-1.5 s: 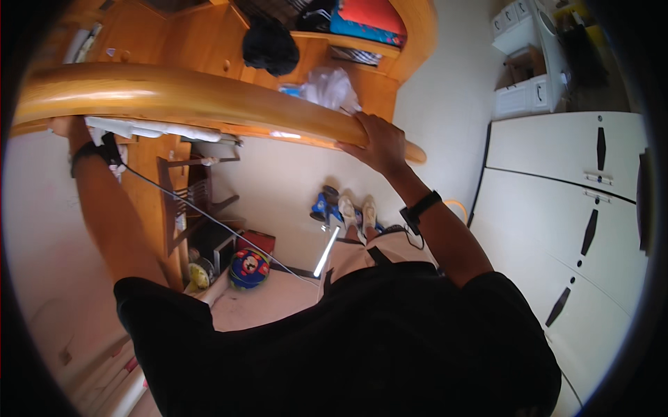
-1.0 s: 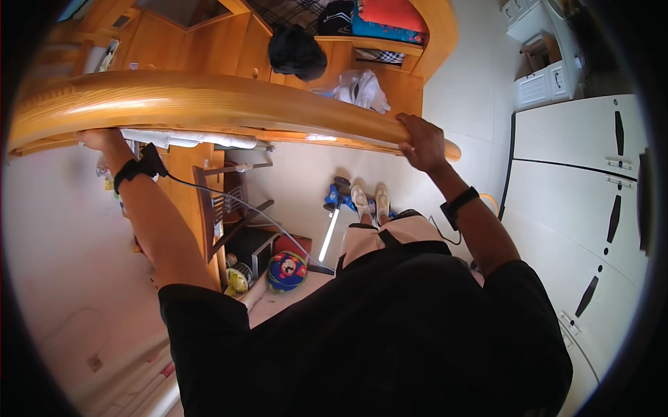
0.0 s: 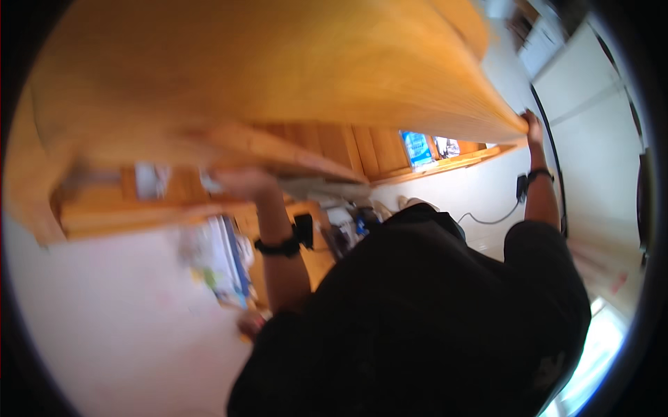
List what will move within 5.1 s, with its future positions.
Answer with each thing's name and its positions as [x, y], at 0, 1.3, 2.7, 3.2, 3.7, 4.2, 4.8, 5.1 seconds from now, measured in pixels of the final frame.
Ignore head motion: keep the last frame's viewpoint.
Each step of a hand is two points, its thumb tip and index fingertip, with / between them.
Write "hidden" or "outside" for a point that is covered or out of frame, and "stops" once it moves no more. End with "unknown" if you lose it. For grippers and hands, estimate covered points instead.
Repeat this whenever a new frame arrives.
white cleaning cloth: [297, 188] [215, 171] [305, 202] [318, 198] [327, 206] [316, 209] [313, 205] [319, 196]
left hand: [224, 154]/[209, 154] [206, 159]/[214, 145] [176, 197]/[170, 184] [188, 188]/[192, 167] [199, 177]/[199, 152] [205, 170]/[205, 142] [217, 159]/[219, 130] [241, 154]/[218, 151]
right hand: [527, 109]/[519, 116] [525, 92]/[511, 98] [500, 121]/[496, 122] [507, 113]/[500, 115] [512, 98]/[507, 107] [526, 97]/[519, 103] [534, 100]/[524, 102] [543, 108]/[532, 108]

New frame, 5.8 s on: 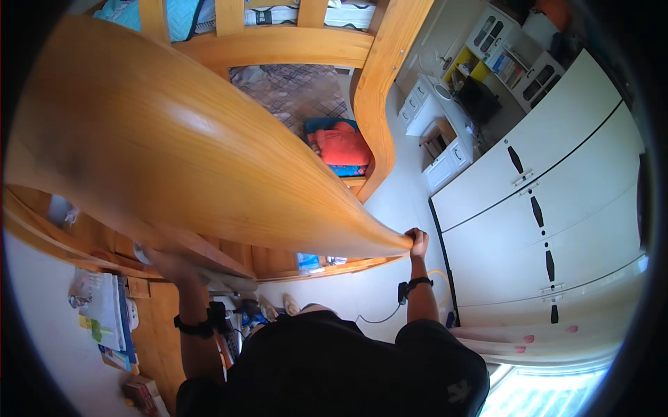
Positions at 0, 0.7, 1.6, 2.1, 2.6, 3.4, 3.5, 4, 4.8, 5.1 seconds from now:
white cleaning cloth: [219, 281] [221, 282] [220, 278] [229, 283] [224, 281] [136, 238] [137, 237] [152, 228] [179, 228] [191, 220]
left hand: [146, 237]/[148, 225] [148, 243]/[151, 229] [145, 238]/[145, 218] [131, 225]/[132, 211] [120, 230]/[126, 214] [124, 225]/[128, 210] [125, 230]/[130, 216] [136, 234]/[143, 223] [178, 221]/[171, 211] [196, 213]/[200, 204]
right hand: [417, 226]/[406, 231] [419, 226]/[406, 233] [414, 227]/[403, 235] [393, 229]/[388, 227] [375, 242]/[377, 221] [377, 235]/[379, 218] [378, 236]/[380, 218] [388, 232]/[387, 218] [408, 211]/[403, 212] [396, 206]/[393, 208]

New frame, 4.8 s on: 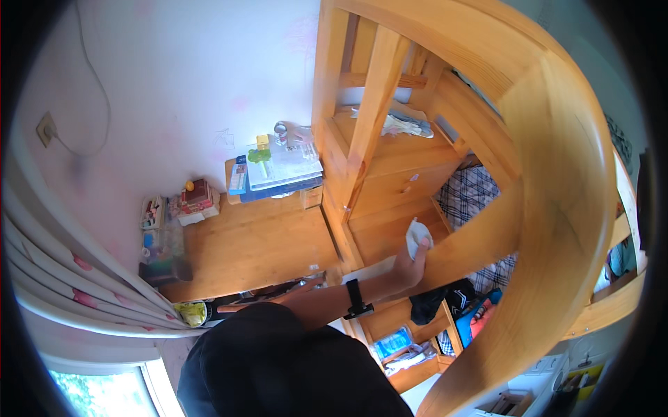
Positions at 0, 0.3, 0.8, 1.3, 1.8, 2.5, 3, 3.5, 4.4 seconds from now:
white cleaning cloth: [415, 240] [428, 249] [426, 251] [416, 227] [404, 235] [340, 285] [349, 275] [349, 290] [364, 296]
left hand: [424, 238]/[425, 227] [439, 254]/[443, 253] [436, 257]/[440, 256] [427, 228]/[429, 220] [420, 229]/[420, 232] [367, 176]/[367, 162] [374, 176]/[383, 170] [358, 191]/[347, 176] [392, 213]/[404, 214]
right hand: [452, 413]/[448, 410] [456, 402]/[451, 400] [458, 408]/[451, 406] outside [448, 410]/[441, 407] [435, 406]/[428, 402] [433, 401]/[427, 402] [431, 400]/[427, 400] outside/[433, 416]

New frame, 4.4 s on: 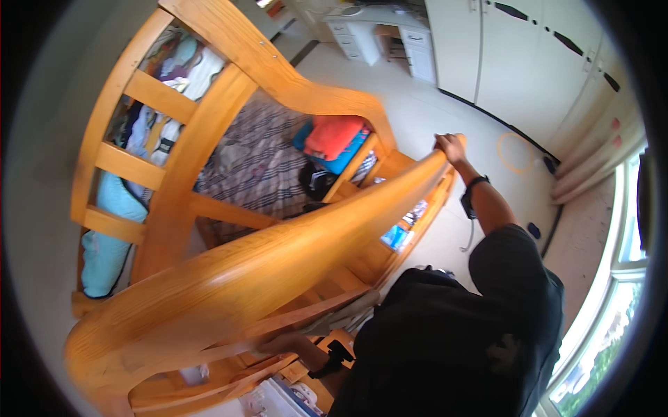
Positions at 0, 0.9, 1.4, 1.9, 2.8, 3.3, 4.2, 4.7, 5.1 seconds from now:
white cleaning cloth: [342, 316] [341, 315] [334, 317] [333, 333] [436, 247] [469, 214] [552, 180] [508, 166] [499, 149]
left hand: [254, 333]/[251, 317] [250, 334]/[251, 334] [257, 325]/[243, 333] [240, 383]/[227, 388] [433, 202]/[439, 210] [477, 164]/[471, 174] [547, 131]/[538, 144] [516, 99]/[511, 112] [514, 99]/[511, 112]
right hand: [443, 135]/[442, 144] [445, 149]/[442, 156] [439, 147]/[435, 155] [438, 159]/[433, 163] [411, 197]/[370, 177] [402, 195]/[369, 177] [431, 206]/[412, 201] [481, 183]/[482, 178] [467, 174]/[468, 166]

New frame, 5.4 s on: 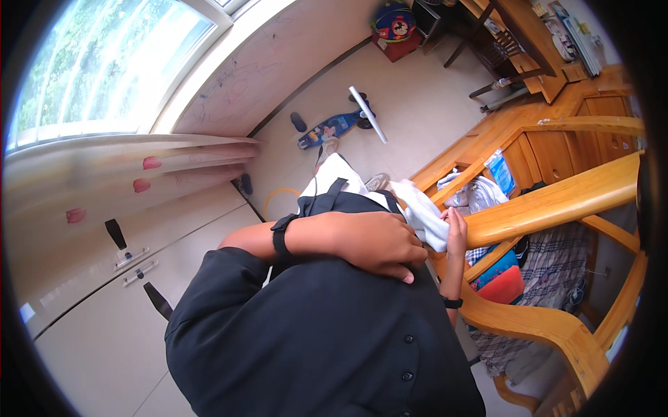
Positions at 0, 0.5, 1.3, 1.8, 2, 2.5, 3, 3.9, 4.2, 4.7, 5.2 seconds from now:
white cleaning cloth: [421, 217] [411, 216] [395, 190] [429, 156] [424, 150] [436, 147] [434, 100] [479, 86] [496, 82] [495, 63] [473, 65]
blue kick scooter: [334, 127] [284, 141] [285, 127] [285, 127] [285, 127] hidden hidden hidden hidden hidden hidden
dark wooden chair: [501, 47] [501, 47] [501, 47] [501, 47] [501, 47] [501, 47] [501, 47] [501, 47] [501, 47] [499, 53] [494, 73]
left hand: [411, 275]/[411, 258] [324, 151]/[330, 138] outside outside outside outside outside outside unknown
right hand: [454, 207]/[444, 217] [433, 214]/[429, 220] [407, 196]/[409, 201] [438, 160]/[434, 163] [431, 154]/[430, 156] [446, 144]/[442, 148] [444, 103]/[441, 108] [504, 77]/[499, 84] [526, 73]/[507, 77] [512, 57]/[502, 55] [509, 77]/[505, 80]

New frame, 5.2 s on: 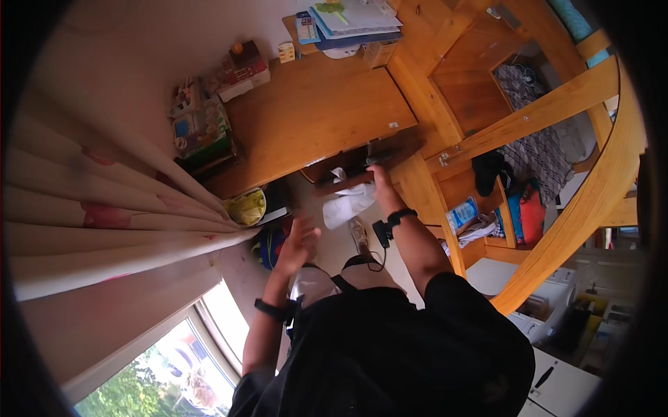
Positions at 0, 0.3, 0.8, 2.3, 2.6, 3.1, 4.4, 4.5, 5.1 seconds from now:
white cleaning cloth: [348, 203] [353, 230] [389, 324] [357, 289] [361, 285] [363, 289] [394, 252] [392, 248] [381, 296]
dark wooden chair: [355, 172] [356, 205] [387, 286] [389, 304] [389, 304] [390, 301] [380, 304] stops
left hand: [317, 231]/[307, 208] [335, 225]/[343, 229] [383, 328]/[379, 341] [339, 266]/[344, 261] [351, 276]/[360, 270] [397, 232]/[400, 219] [399, 209]/[389, 221] [399, 207]/[389, 220] [393, 232]/[388, 219]
right hand: [368, 161]/[368, 164] [384, 217]/[385, 218] [418, 322]/[416, 319] [372, 305]/[384, 307] [361, 291]/[373, 296] [356, 276]/[377, 279] [372, 248]/[387, 240] [367, 249]/[381, 239] [369, 297]/[386, 301]

